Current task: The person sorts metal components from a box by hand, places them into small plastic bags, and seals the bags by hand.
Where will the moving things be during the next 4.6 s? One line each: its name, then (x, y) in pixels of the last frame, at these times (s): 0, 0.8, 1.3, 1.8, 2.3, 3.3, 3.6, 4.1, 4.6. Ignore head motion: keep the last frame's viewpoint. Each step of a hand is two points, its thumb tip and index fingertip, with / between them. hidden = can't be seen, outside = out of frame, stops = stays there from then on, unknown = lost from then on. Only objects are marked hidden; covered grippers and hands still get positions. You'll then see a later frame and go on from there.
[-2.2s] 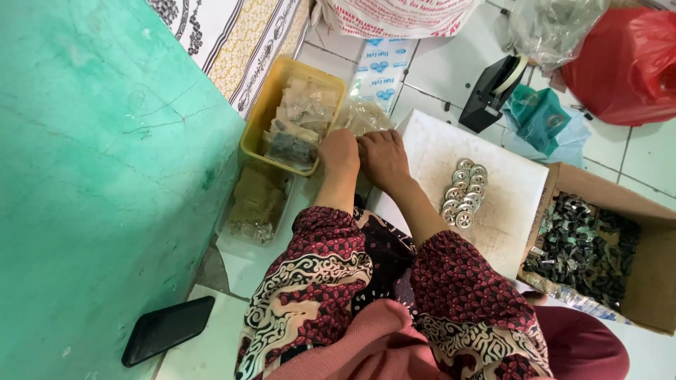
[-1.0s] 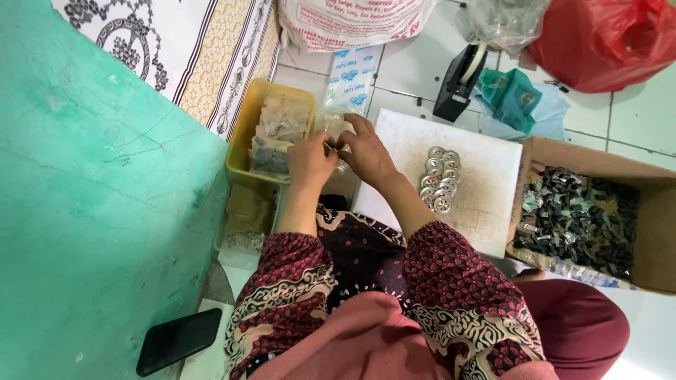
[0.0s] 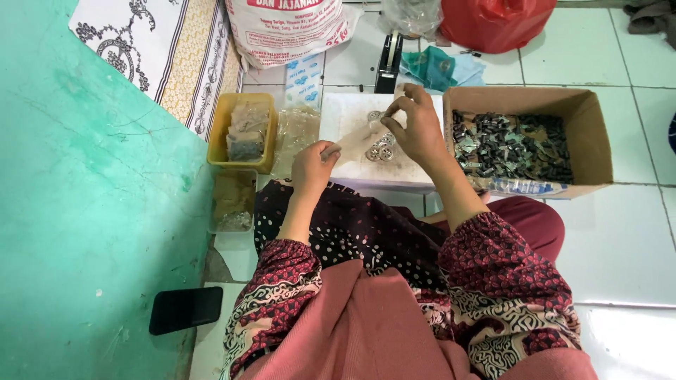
small clear plastic bag: (359, 136) (379, 131) (386, 122) (379, 111) (356, 103) (372, 110) (367, 146) (365, 147) (367, 138)
round slotted metal disc: (386, 154) (386, 154) (386, 154) (386, 154) (376, 162) (378, 114) hidden hidden hidden
left hand: (338, 154)/(336, 151) (363, 125)/(358, 133) (373, 124)/(375, 126) (369, 114)/(362, 109) (345, 101)/(340, 94) (370, 109)/(371, 107) (365, 113)/(366, 112) (363, 117)/(365, 115) (358, 116)/(358, 113)
right hand: (383, 120)/(390, 116) (399, 110)/(413, 90) (377, 134)/(388, 127) (396, 107)/(399, 108) (386, 166)/(376, 154) (381, 111)/(380, 104) (380, 115)/(378, 117) (375, 123)/(374, 115) (394, 148)/(396, 133)

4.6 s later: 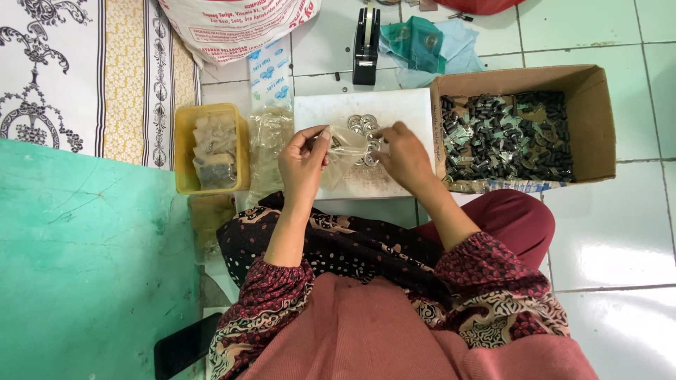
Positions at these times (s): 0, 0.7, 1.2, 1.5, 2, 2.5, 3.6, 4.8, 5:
small clear plastic bag: (342, 154) (344, 152) (342, 152) (343, 154) (338, 154) (338, 155) (346, 152) (335, 139) (335, 138)
round slotted metal disc: (373, 146) (374, 153) (380, 153) (379, 132) hidden hidden hidden hidden hidden
round slotted metal disc: hidden hidden hidden (374, 158) hidden hidden (375, 151) (359, 153) (360, 151)
left hand: (326, 135)/(326, 128) (329, 135)/(328, 129) (327, 135)/(327, 129) (330, 136)/(330, 130) (326, 134)/(328, 127) (342, 148)/(346, 125) (345, 149)/(352, 150) (333, 139)/(341, 142) (335, 140)/(344, 142)
right hand: (376, 155)/(377, 136) (373, 167)/(374, 154) (377, 160)/(376, 144) (374, 135)/(373, 122) (344, 160)/(347, 143) (343, 151)/(345, 144) (375, 161)/(379, 139) (362, 165)/(359, 139) (360, 165)/(361, 142)

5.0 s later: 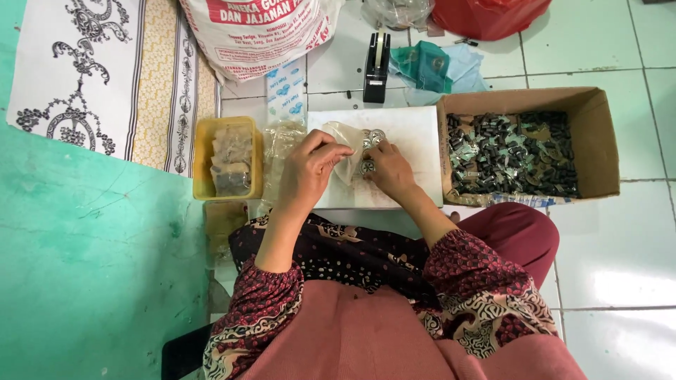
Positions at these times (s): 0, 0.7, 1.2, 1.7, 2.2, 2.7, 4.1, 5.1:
small clear plastic bag: (344, 149) (339, 142) (349, 153) (352, 155) (348, 153) (341, 152) (338, 161) (342, 164)
round slotted metal disc: (368, 166) (344, 137) hidden hidden hidden hidden hidden hidden
round slotted metal disc: hidden hidden hidden (378, 152) (390, 140) (344, 145) hidden hidden
left hand: (345, 150)/(353, 153) (348, 153)/(348, 154) (351, 154)/(352, 157) (352, 156)/(355, 158) (347, 155)/(351, 157) (348, 155)/(347, 156) (341, 157)/(344, 160) (341, 160)/(341, 162)
right hand: (367, 179)/(368, 157) (349, 141)/(342, 132) (378, 158)/(366, 143) (387, 163)/(380, 149) (388, 148)/(391, 137) (357, 144)/(345, 142) (377, 154)/(378, 145) (376, 153)/(358, 140)

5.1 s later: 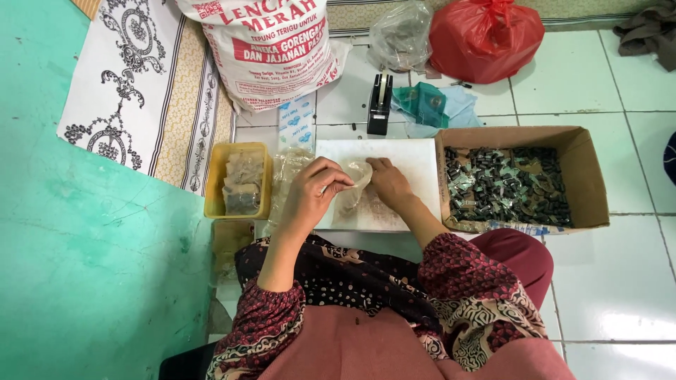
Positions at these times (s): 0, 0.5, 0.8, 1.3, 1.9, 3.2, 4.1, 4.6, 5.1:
small clear plastic bag: (353, 185) (351, 181) (344, 188) (355, 196) (368, 190) (389, 193) (388, 190) (377, 187) (382, 182)
left hand: (352, 181)/(352, 183) (349, 179)/(348, 181) (341, 180)/(342, 182) (315, 192)/(348, 186) (350, 206)/(333, 184) (387, 229)/(374, 203) (391, 235)/(379, 200) (394, 227)/(374, 203) (379, 207)/(385, 190)
right hand: (381, 180)/(365, 168) (379, 151)/(380, 139) (345, 177)/(345, 173) (345, 169)/(347, 164) (411, 166)/(417, 162) (422, 166)/(431, 152) (409, 156)/(411, 153) (390, 183)/(399, 155) (389, 147)/(397, 136)

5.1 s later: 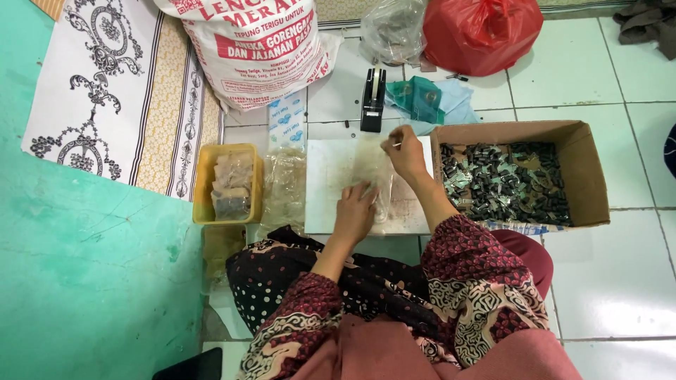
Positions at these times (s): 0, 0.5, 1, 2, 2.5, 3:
small clear plastic bag: (376, 182) (373, 194) (368, 199) stops
left hand: (373, 207)/(379, 189) (371, 199)/(372, 178) (354, 180)/(350, 166) (358, 190)/(353, 160) (354, 191)/(353, 190) (352, 188)/(353, 180)
right hand: (382, 145)/(391, 134) (382, 160)/(380, 153) (384, 190)/(378, 188) (384, 187)/(385, 172) (386, 195)/(383, 191) (380, 184)/(379, 176)

